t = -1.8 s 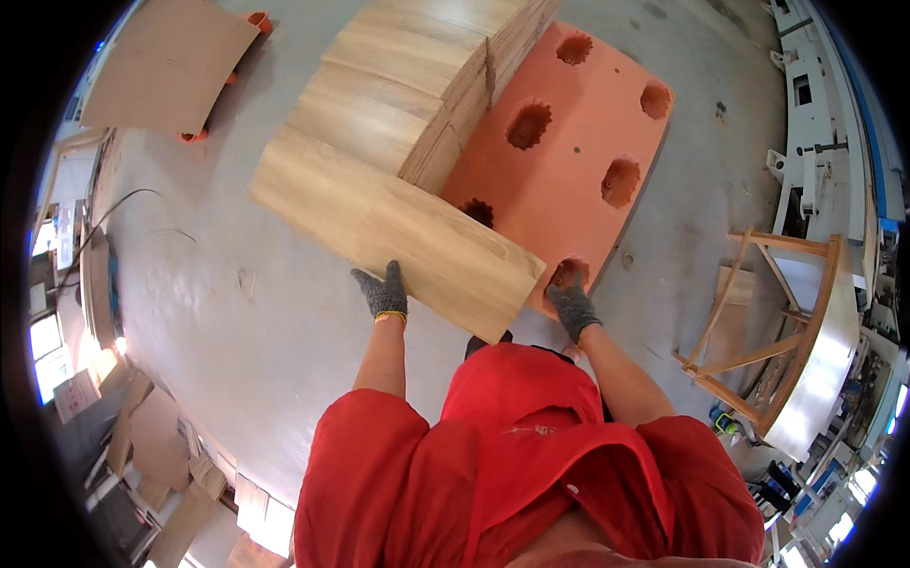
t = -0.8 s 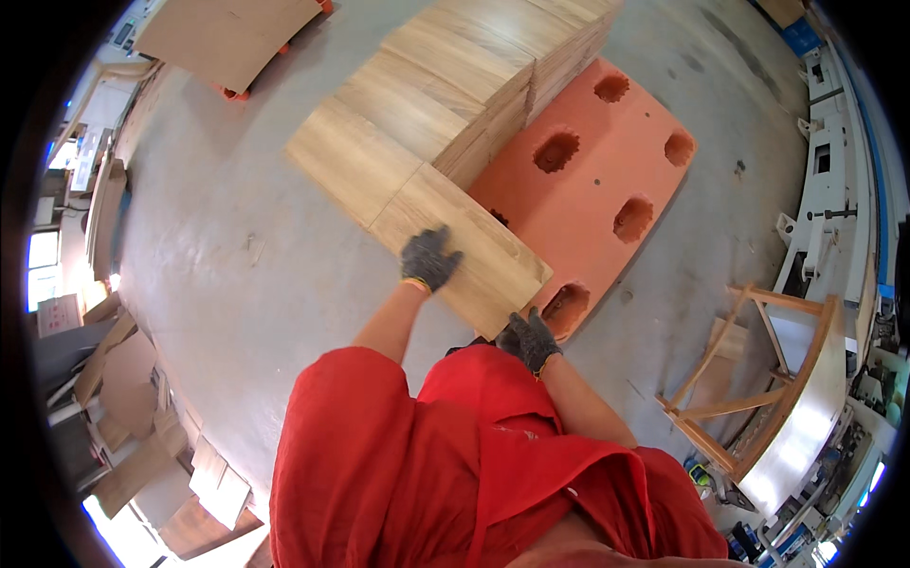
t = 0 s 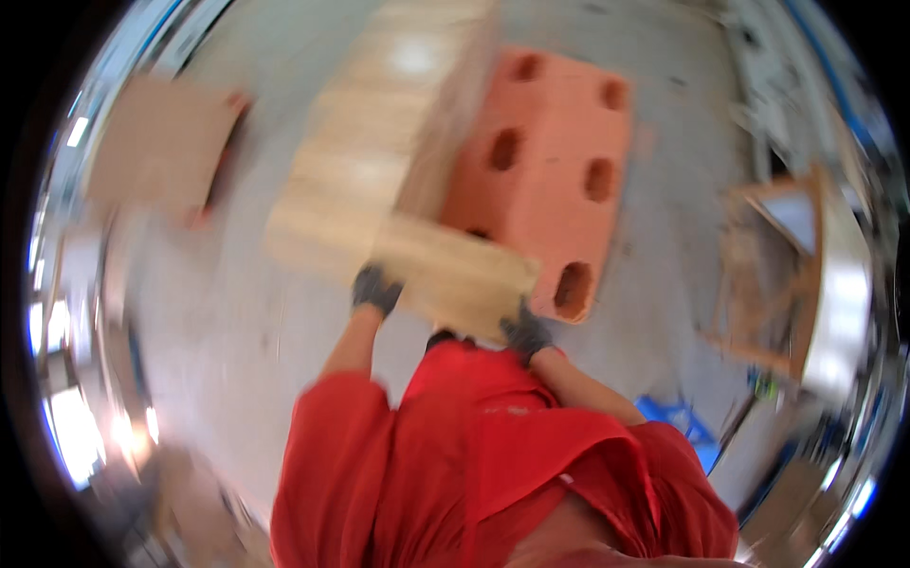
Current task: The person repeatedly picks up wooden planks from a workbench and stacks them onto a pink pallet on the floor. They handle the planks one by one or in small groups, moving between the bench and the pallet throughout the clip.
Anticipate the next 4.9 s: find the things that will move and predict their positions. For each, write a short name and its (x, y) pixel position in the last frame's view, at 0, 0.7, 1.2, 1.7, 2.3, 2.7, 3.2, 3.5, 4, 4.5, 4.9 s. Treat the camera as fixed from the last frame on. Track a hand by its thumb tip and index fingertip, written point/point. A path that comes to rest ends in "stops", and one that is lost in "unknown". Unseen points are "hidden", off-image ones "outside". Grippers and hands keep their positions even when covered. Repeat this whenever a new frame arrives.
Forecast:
light wooden plank: hidden (849, 150) (849, 150) (849, 150) (850, 159) (843, 166) (814, 114) (767, 110) (484, 155) (359, 177) (348, 183)
left hand: (395, 287)/(378, 271) (538, 305)/(532, 288) (646, 294)/(642, 288) (677, 194)/(667, 193) (663, 239)/(660, 249) (725, 172)/(719, 179) (762, 172)/(741, 163) (755, 190)/(736, 177) (530, 217)/(513, 217) (395, 221)/(401, 221) (381, 217)/(393, 214)
right hand: (499, 322)/(521, 296) (626, 369)/(627, 359) (762, 313)/(755, 304) (825, 204)/(818, 202) (835, 156)/(829, 155) (817, 192)/(813, 190) (806, 172)/(798, 161) (771, 135)/(747, 125) (639, 125)/(655, 142) (671, 159)/(665, 163) (666, 165)/(663, 171)

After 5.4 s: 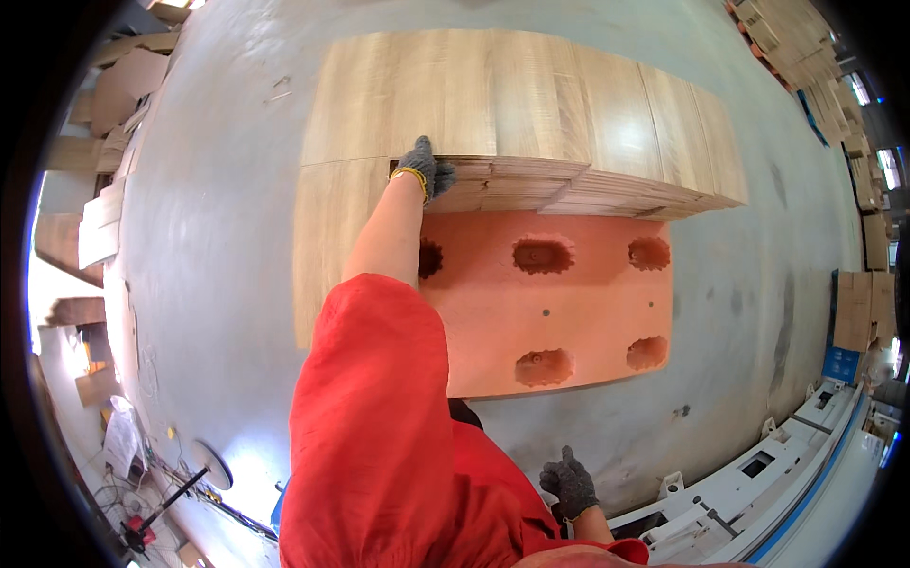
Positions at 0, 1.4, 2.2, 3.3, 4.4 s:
left hand: (421, 137)/(440, 156) (471, 259)/(464, 225) (454, 505)/(449, 498) (530, 470)/(523, 465) (593, 461)/(588, 457)
right hand: (558, 463)/(561, 450) (544, 493)/(554, 479) (540, 550)/(540, 548) outside outside

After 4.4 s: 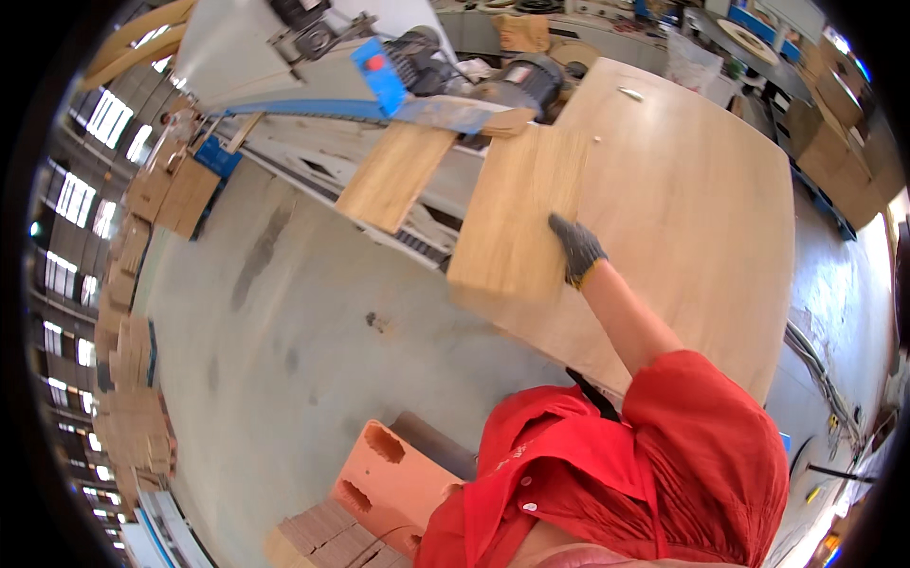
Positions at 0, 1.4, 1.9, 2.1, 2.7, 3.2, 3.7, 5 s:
light wooden plank: (519, 213) (671, 304) (671, 304) (671, 304) (671, 304) (671, 304) (671, 304) hidden
light wooden plank: (395, 173) (395, 173) (395, 173) (395, 173) (478, 215) (674, 271) (727, 285) hidden
light wooden plank: (243, 132) (243, 132) (243, 132) (243, 132) (243, 132) (243, 132) (243, 132) (399, 175)
left hand: (458, 481)/(460, 486) (491, 407)/(488, 403) (496, 419)/(497, 422) (488, 446)/(495, 453) (498, 487)/(504, 494) (477, 427)/(476, 429) (488, 438)/(486, 439) (497, 499)/(504, 503)
right hand: (549, 217)/(547, 218) (710, 252)/(710, 226) (552, 203)/(545, 195) (458, 194)/(463, 202) (515, 208)/(512, 208) (712, 257)/(710, 261) (749, 265)/(741, 267) (415, 164)/(423, 170)

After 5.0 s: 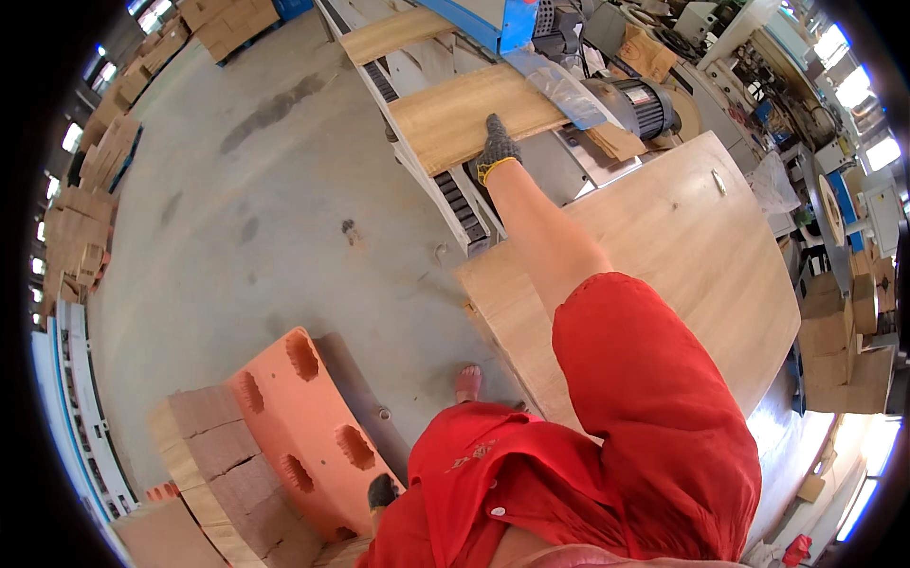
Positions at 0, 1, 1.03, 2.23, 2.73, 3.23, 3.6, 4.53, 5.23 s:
light wooden plank: (476, 116) (771, 460) (772, 462) (720, 424) (720, 424) (720, 424) (720, 424) hidden hidden
light wooden plank: (395, 33) (395, 33) (395, 33) (395, 33) (469, 112) (590, 270) (745, 380) (690, 404) (690, 386)
light wooden plank: hidden (450, 99) (450, 99) (450, 99) (450, 99) (450, 99) (450, 99) (450, 99) (467, 115)
left hand: (392, 470)/(397, 477) (653, 437)/(656, 418) (657, 439)/(659, 422) (495, 396)/(498, 381) (400, 423)/(401, 414) (431, 384)/(437, 375) (658, 382)/(650, 365) (615, 464)/(626, 461) (437, 409)/(439, 397)
right hand: (495, 114)/(495, 123) (705, 452)/(724, 414) (708, 454)/(725, 419) (635, 272)/(638, 244) (489, 113)/(486, 118) (624, 281)/(606, 274) (725, 409)/(725, 387) (712, 390)/(719, 364) (487, 130)/(481, 141)

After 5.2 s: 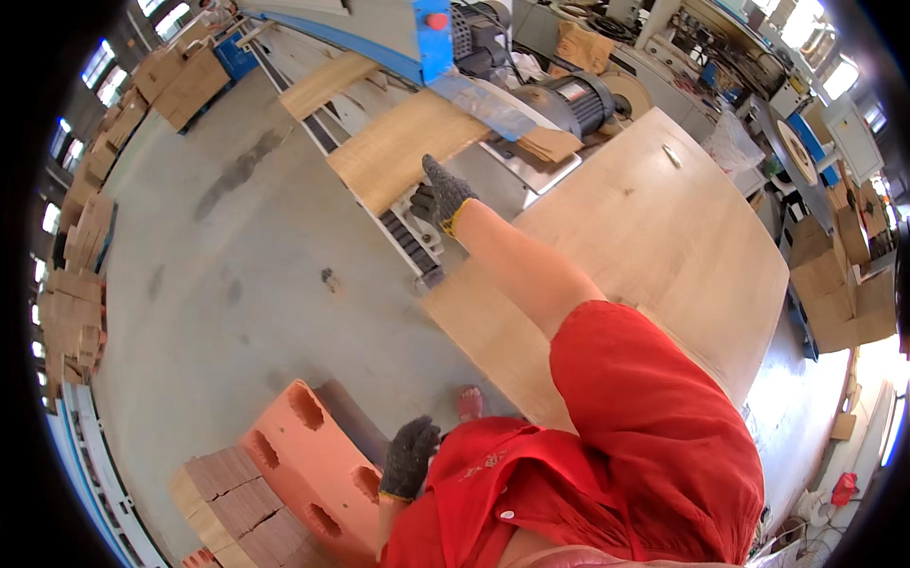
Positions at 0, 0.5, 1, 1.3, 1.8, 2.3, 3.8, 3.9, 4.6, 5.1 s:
light wooden plank: (408, 149) (464, 212) (685, 354) (746, 427) (672, 403) (687, 467) (687, 467) (687, 467) hidden hidden
light wooden plank: (327, 84) (327, 84) (327, 84) (327, 84) (327, 84) (327, 84) (754, 448) (756, 440) (666, 400) hidden
left hand: (428, 436)/(430, 424) (414, 431)/(419, 423) (628, 411)/(629, 372) (682, 472)/(697, 447) (605, 479)/(614, 471) (441, 442)/(442, 431) (668, 429)/(674, 418) (671, 437)/(674, 426) (594, 388)/(581, 363) (601, 355)/(583, 343)
right hand: (425, 162)/(423, 172) (503, 226)/(496, 224) (697, 395)/(689, 355) (725, 435)/(737, 391) (703, 367)/(718, 334) (500, 210)/(495, 201) (734, 441)/(754, 411) (747, 435)/(761, 412) (718, 357)/(725, 341) (701, 366)/(696, 370)

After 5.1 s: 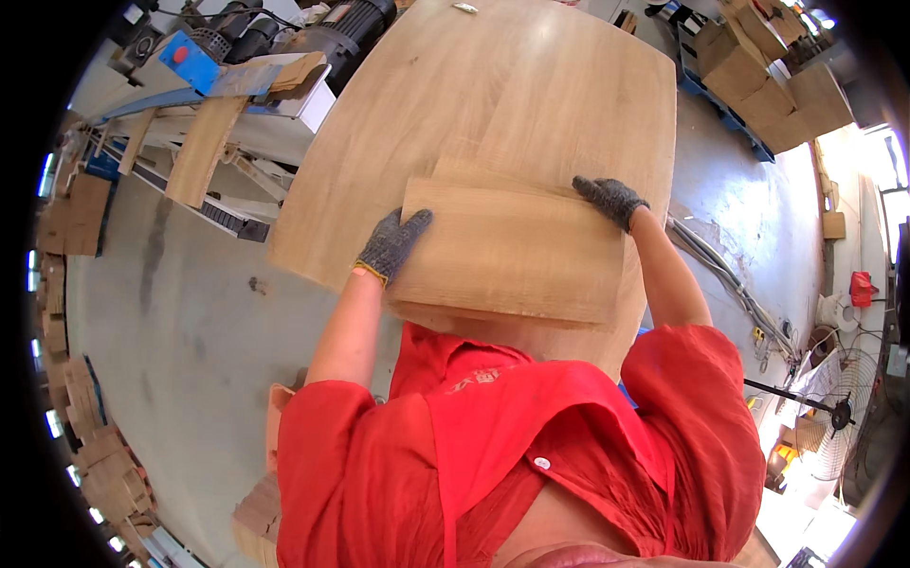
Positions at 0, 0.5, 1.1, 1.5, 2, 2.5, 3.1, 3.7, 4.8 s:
stack of wooden planks: (509, 248) (488, 303) (431, 302) (428, 291) (448, 288) (453, 275) (427, 478) (398, 520) (425, 519)
left hand: (426, 217)/(419, 216) (392, 295)/(383, 289) (337, 303)/(346, 296) (346, 331)/(307, 296) (401, 360)/(331, 303) (388, 339)/(352, 316) (397, 535)/(382, 522) (375, 555)/(380, 545) (393, 537)/(400, 537)
right hand: (575, 182)/(585, 192) (618, 222)/(610, 217) (502, 225)/(525, 188) (530, 226)/(521, 177) (555, 277)/(549, 229) (538, 251)/(524, 218) (443, 390)/(432, 374) (389, 466)/(385, 452) (422, 502)/(421, 486)

